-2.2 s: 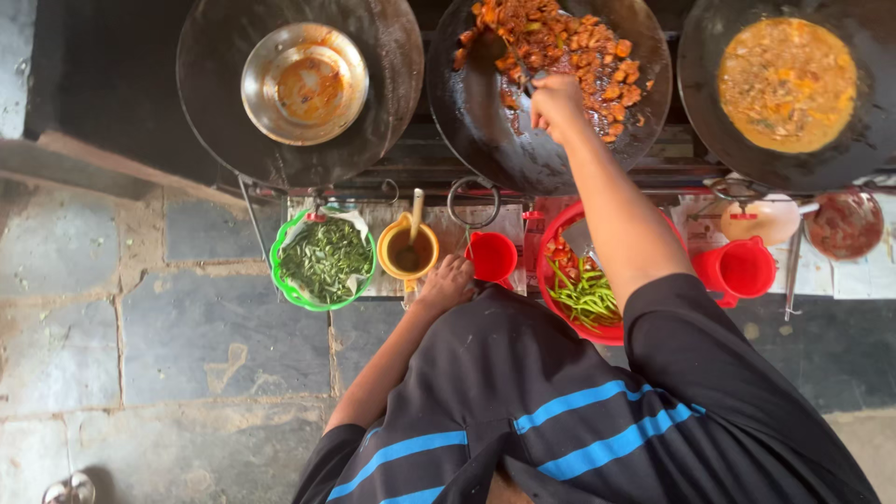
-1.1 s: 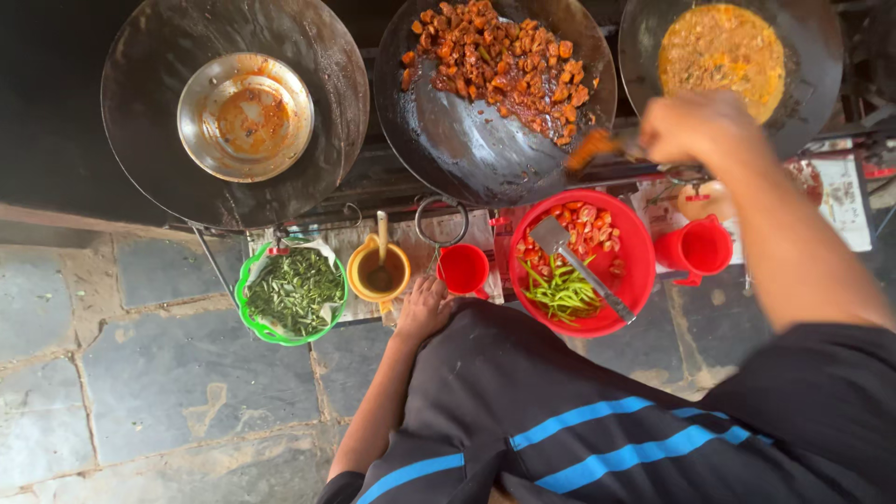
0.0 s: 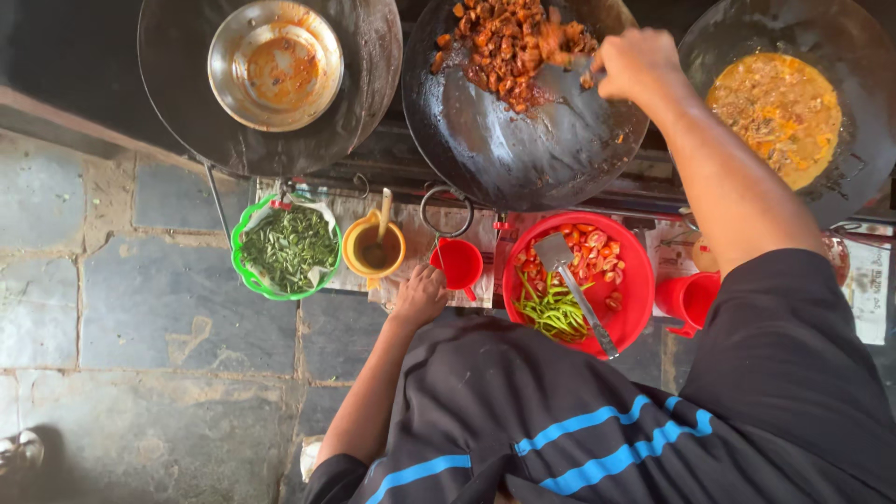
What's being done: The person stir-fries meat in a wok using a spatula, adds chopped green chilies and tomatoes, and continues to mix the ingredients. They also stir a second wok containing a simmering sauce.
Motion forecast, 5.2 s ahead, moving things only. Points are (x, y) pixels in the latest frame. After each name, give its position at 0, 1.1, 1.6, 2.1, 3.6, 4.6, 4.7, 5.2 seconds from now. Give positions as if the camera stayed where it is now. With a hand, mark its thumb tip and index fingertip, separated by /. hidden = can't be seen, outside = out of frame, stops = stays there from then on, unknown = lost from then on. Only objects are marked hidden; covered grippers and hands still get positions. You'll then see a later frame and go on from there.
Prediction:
sauce-stained metal spatula with black handle: (584, 53) (548, 38) (555, 10) (509, 13) (547, 142) (537, 136) (555, 173) (531, 218)
left hand: (443, 293)/(441, 283) (431, 283)/(419, 239) (436, 299)/(438, 274) (401, 309)/(401, 289) (353, 290)/(348, 275) (271, 252)/(251, 227) (284, 248)/(258, 221) (269, 263)/(265, 247)
right hand: (607, 94)/(596, 72) (572, 114)/(571, 77) (577, 52)/(569, 22) (540, 53)/(531, 22) (573, 183)/(568, 155) (557, 194)/(555, 156) (562, 227)/(567, 190) (526, 305)/(541, 265)

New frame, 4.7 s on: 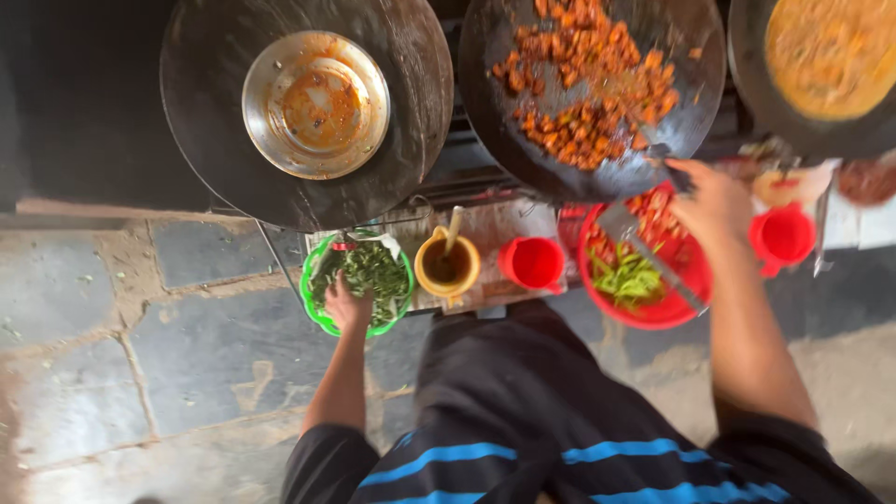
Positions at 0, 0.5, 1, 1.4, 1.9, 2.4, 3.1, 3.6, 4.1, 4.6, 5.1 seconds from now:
sauce-stained metal spatula with black handle: (655, 150) (654, 205) (646, 206) (659, 194) (688, 174) (719, 185) (724, 161) (778, 150) (743, 148) (618, 46) (676, 83)
handful of green leaves: hidden hidden (322, 281) (327, 309) (484, 53) (525, 37) (557, 68) stops
left hand: (370, 287)/(339, 269) (360, 306)/(351, 291) (329, 302)/(325, 283) (326, 316)/(312, 303) (473, 40)/(464, 31) outside (523, 215)/(513, 207) (513, 208)/(498, 200) (527, 218)/(516, 201) (505, 224)/(497, 224) (522, 273)/(505, 279)
right hand: (677, 203)/(672, 164) (673, 294)/(681, 250) (663, 288)/(669, 247) (676, 282)/(680, 237) (701, 267)/(709, 225) (721, 266)/(732, 226) (721, 258)/(749, 208) (743, 244)/(785, 189) (813, 180)/(781, 144) (653, 76)/(630, 49) (713, 111)/(699, 96)

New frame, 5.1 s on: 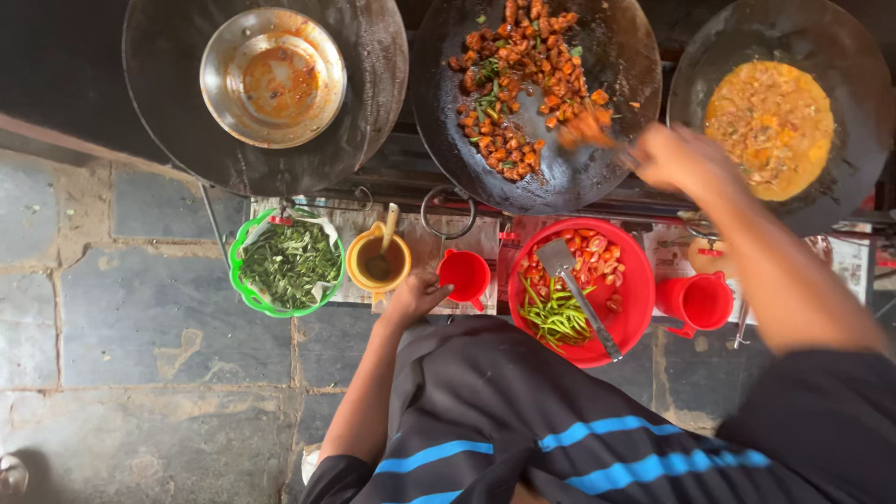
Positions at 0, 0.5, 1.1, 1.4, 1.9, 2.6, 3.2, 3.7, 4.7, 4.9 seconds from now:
sauce-stained metal spatula with black handle: (620, 146) (651, 163) (600, 117) (561, 193) (540, 109) (618, 211) (593, 202) (531, 171) (575, 97) (566, 89)
thin stem: hidden hidden (436, 271) (463, 280) (462, 276) (464, 277) (460, 282) (463, 285) hidden hidden
left hand: (449, 291)/(431, 293) (428, 280)/(416, 285) (441, 298)/(429, 297) (465, 324)/(456, 312) (454, 321)/(454, 295) (447, 319)/(455, 294) (450, 326)/(450, 312) (450, 330)/(457, 310) (421, 310)/(420, 273) (424, 309)/(424, 278)
right hand: (646, 179)/(638, 163) (689, 189)/(673, 169) (628, 140)/(616, 122) (609, 223)/(584, 198) (549, 155)/(550, 119) (671, 226)/(641, 209) (631, 219)/(614, 205) (561, 202)/(555, 200) (573, 149)/(587, 118) (570, 133)/(575, 95)

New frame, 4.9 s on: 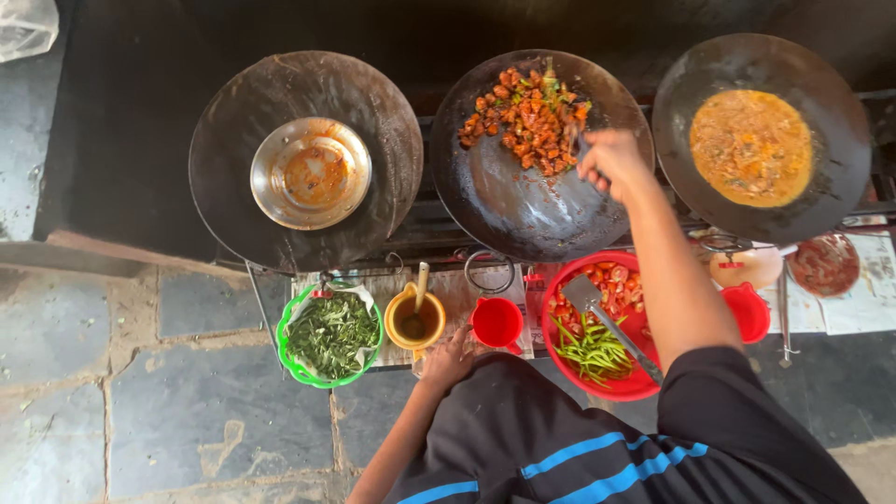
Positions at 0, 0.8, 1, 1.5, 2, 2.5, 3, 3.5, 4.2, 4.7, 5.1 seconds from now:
sauce-stained metal spatula with black handle: (574, 130) (572, 106) (542, 98) (566, 124) (593, 177) (542, 189) (582, 114) (642, 241) (572, 201) (576, 161) (581, 185)
left hand: (471, 355)/(466, 324) (476, 352)/(470, 325) (477, 355)/(469, 319) (479, 352)/(471, 324) (475, 359)/(470, 336) (464, 351)/(456, 334) (458, 352)/(454, 338) (468, 353)/(461, 336) stops
right hand: (586, 168)/(584, 134) (586, 134)/(586, 136) (564, 132)/(556, 117) (597, 139)/(597, 141) (638, 196)/(614, 193) (587, 212)/(559, 197) (595, 151)/(596, 134) (680, 258)/(655, 238) (606, 233)/(586, 213) (584, 195)/(576, 187) (600, 224)/(596, 206)

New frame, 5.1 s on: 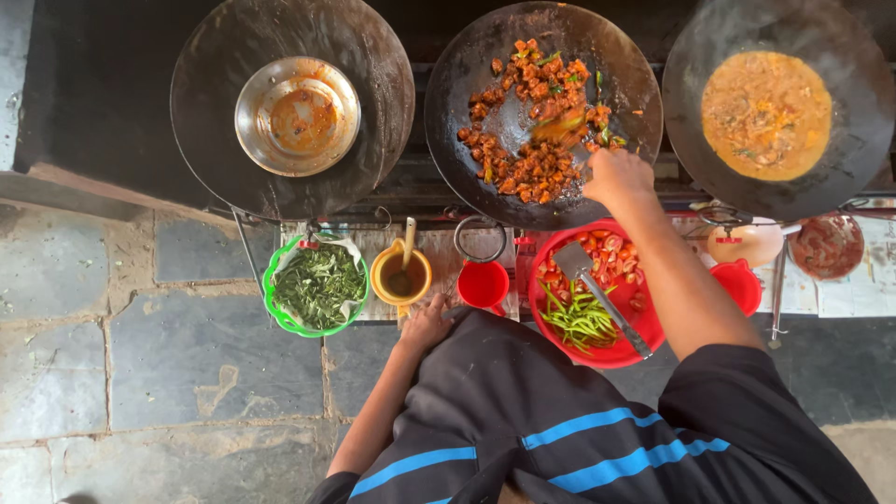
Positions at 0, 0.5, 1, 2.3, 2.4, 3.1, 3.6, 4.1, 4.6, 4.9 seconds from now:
sauce-stained metal spatula with black handle: (580, 151) (573, 142) (596, 168) (552, 146) (564, 128) (604, 200) (558, 137) (530, 161) (574, 147) (604, 184)
right hand: (595, 193)/(592, 175) (589, 170)/(582, 148) (598, 195)/(600, 180) (574, 179)/(564, 155) (573, 163)/(567, 143) (626, 223)/(619, 203) (568, 172)/(573, 160) (560, 188)/(548, 179) (587, 169)/(588, 155) (614, 212)/(613, 198)

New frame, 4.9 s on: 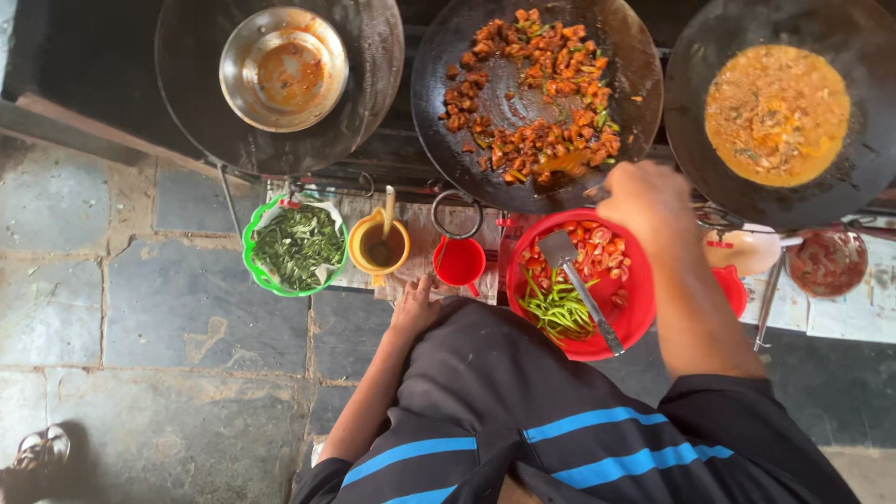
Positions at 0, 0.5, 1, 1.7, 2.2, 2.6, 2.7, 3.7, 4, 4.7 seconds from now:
sauce-stained metal spatula with black handle: (598, 174) (705, 89) (549, 184) (631, 203) (594, 94) (579, 164) (557, 138) (549, 78) (612, 182) (568, 184)
left hand: (439, 302)/(434, 281) (437, 307)/(428, 286) (419, 299)/(414, 277) (422, 305)/(418, 285) (430, 288)/(424, 273) (478, 316)/(471, 295) (476, 315)/(469, 295) (464, 317)/(455, 295) (467, 314)/(457, 294) (475, 318)/(469, 301)
right hand: (605, 203)/(606, 189) (673, 231)/(727, 156) (544, 236)/(539, 243) (666, 258)/(655, 207) (634, 126)/(613, 95) (625, 194)/(602, 170) (591, 172)/(579, 148) (580, 130)/(573, 91) (664, 209)/(635, 188) (631, 213)/(597, 189)

